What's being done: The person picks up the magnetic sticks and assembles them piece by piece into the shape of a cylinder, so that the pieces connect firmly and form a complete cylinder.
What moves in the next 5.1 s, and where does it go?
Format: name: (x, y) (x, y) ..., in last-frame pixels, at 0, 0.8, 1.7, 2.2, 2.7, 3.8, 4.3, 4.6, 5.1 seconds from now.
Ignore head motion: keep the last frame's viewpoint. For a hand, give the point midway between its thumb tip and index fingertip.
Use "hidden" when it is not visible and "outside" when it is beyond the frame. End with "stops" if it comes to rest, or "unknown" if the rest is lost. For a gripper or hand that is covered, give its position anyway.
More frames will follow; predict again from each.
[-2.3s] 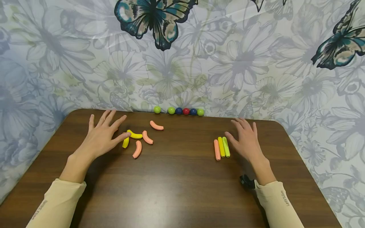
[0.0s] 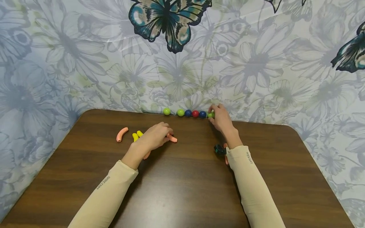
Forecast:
green magnetic ball: (211, 115) (207, 124) (196, 138) stops
green magnetic ball: (167, 111) (167, 111) (167, 111) (167, 111) (167, 111) hidden (169, 116) (164, 114) (156, 110)
curved pink magnetic stick: (171, 138) (174, 139) (188, 146) stops
left hand: (167, 138) (168, 141) (182, 147) (184, 148) (184, 147) (167, 116) (169, 118) (169, 118) (155, 111)
right hand: (205, 115) (200, 124) (188, 136) stops

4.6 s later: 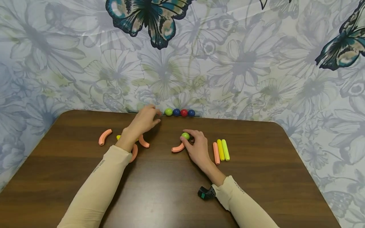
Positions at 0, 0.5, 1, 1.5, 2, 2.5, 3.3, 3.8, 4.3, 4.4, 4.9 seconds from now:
green magnetic ball: (185, 136) (185, 136) (185, 136) (191, 134) (191, 134) (191, 133) stops
green magnetic ball: (151, 113) (142, 110) (145, 116) (163, 134) (173, 145) (176, 146) (183, 148) stops
curved pink magnetic stick: (179, 148) (179, 148) (179, 148) (183, 145) (183, 146) (185, 145) (192, 140) stops
curved pink magnetic stick: (143, 142) (143, 142) (143, 142) (143, 142) (143, 142) (143, 142) (143, 142) (148, 141) (165, 144) (167, 146) (176, 151)
left hand: (156, 118) (141, 111) (143, 115) (162, 134) (172, 146) (174, 147) (152, 136) (147, 142) (162, 145) (164, 146) (173, 152)
right hand: (177, 134) (177, 134) (178, 133) (183, 131) stops

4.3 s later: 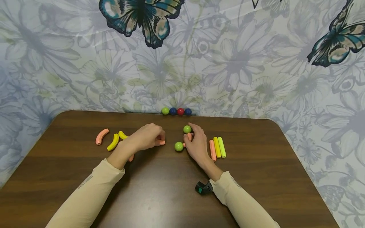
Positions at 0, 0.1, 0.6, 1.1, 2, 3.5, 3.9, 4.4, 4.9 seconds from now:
curved pink magnetic stick: (161, 142) (164, 144) (173, 149) stops
curved pink magnetic stick: (132, 156) (132, 156) (132, 156) (132, 156) (132, 156) (175, 128) (178, 127) (174, 128) (174, 128)
left hand: (158, 144) (161, 145) (170, 150) (172, 149) (135, 148) (172, 128) (175, 127) (162, 111) (162, 117)

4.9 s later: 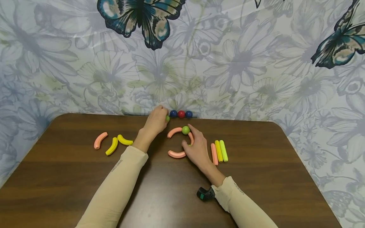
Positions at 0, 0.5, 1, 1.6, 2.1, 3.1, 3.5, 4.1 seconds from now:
green magnetic ball: (186, 130) (185, 130) (184, 130) (183, 130) (185, 129) (187, 139) (188, 143) (186, 149)
green magnetic ball: hidden hidden hidden hidden hidden (177, 156) (166, 154) (166, 155)
green magnetic ball: (167, 118) (160, 136) (167, 139) (166, 138) (169, 140) (168, 136) stops
curved pink magnetic stick: (192, 139) (190, 138) (190, 138) hidden hidden hidden (178, 156) (178, 158)
curved pink magnetic stick: (177, 155) (177, 155) (177, 155) (176, 155) (177, 150) (167, 149) (161, 145) (160, 145)
curved pink magnetic stick: (174, 131) (174, 131) (174, 131) (172, 131) (175, 132) (178, 134) (179, 136) (180, 138)
left hand: (162, 119) (157, 135) (165, 137) (164, 137) (166, 140) (165, 137) (164, 135) (159, 140)
right hand: (182, 132) (177, 131) (178, 132) (167, 141) (169, 139) (174, 135) (178, 134) (214, 138)

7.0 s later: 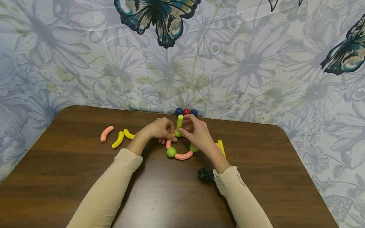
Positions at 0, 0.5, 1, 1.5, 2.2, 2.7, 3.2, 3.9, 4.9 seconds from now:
green magnetic ball: (194, 148) (194, 148) (194, 148) (194, 148) (194, 148) (194, 148) (194, 148) (194, 135) (196, 130)
green magnetic ball: (171, 152) (171, 152) (171, 152) (171, 152) (171, 152) (171, 152) (171, 152) (178, 148) (189, 147)
curved pink magnetic stick: (184, 156) (184, 156) (184, 156) (184, 156) (184, 156) (184, 156) (184, 156) (190, 146) (198, 140)
curved pink magnetic stick: (168, 144) (168, 143) (168, 143) (168, 143) (169, 142) (169, 142) (169, 141) (170, 139) (178, 143)
curved pink magnetic stick: (188, 136) (188, 136) (188, 136) (188, 136) (188, 136) (188, 136) (188, 136) (185, 128) (186, 127)
straight lime magnetic stick: (180, 123) (179, 122) (179, 122) (179, 122) (179, 122) (179, 122) (179, 122) (174, 118) (176, 121)
straight yellow magnetic stick: (222, 149) (222, 150) (222, 150) (224, 150) (208, 130) (198, 137) (197, 136) (196, 125) (198, 120)
left hand: (169, 138) (169, 137) (169, 137) (169, 137) (169, 137) (169, 137) (173, 131) (171, 128) (173, 132)
right hand: (176, 124) (203, 133) (218, 148) (219, 150) (204, 130) (193, 137) (191, 139) (202, 136) (206, 139)

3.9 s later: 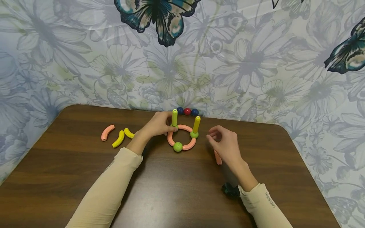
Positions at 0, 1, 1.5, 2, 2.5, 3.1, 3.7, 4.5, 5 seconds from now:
green magnetic ball: (194, 134) (196, 129) (199, 129) (200, 130) (200, 130) (202, 135) (204, 135) (206, 137) (208, 136)
green magnetic ball: (178, 147) (190, 146) (196, 148) (195, 149) stops
green magnetic ball: (174, 128) (176, 131) (179, 134) (179, 134) (181, 133) (182, 133) (184, 132) (184, 132) (187, 130)
curved pink magnetic stick: (190, 145) (198, 140) (202, 141) hidden hidden (202, 147) stops
curved pink magnetic stick: (171, 138) (178, 142) (183, 145) (183, 145) (183, 145) (181, 145) (182, 144) (182, 144) (184, 141)
curved pink magnetic stick: (185, 127) (186, 126) (188, 128) (189, 128) (189, 128) (192, 130) (195, 131) (195, 131) (198, 129)
straight lime magnetic stick: (175, 117) (176, 120) (180, 124) (179, 124) (180, 123) (182, 123) (185, 122) (185, 122) (188, 120)
straight yellow magnetic stick: (196, 124) (199, 119) (201, 120) (202, 121) (202, 121) (205, 126) (208, 126) (209, 127) (210, 126)
straight pink magnetic stick: (218, 157) (213, 140) (205, 135) (200, 139) (198, 140) stops
blue magnetic ball: (180, 111) (180, 111) (180, 111) (180, 111) (180, 111) (180, 111) (180, 111) (177, 112) (191, 108)
left hand: (171, 127) (173, 131) (176, 134) (176, 134) (177, 134) (178, 134) (174, 111) (176, 114) (188, 109)
right hand: (203, 136) (206, 138) (201, 132) (194, 138) (192, 141) (202, 132) stops

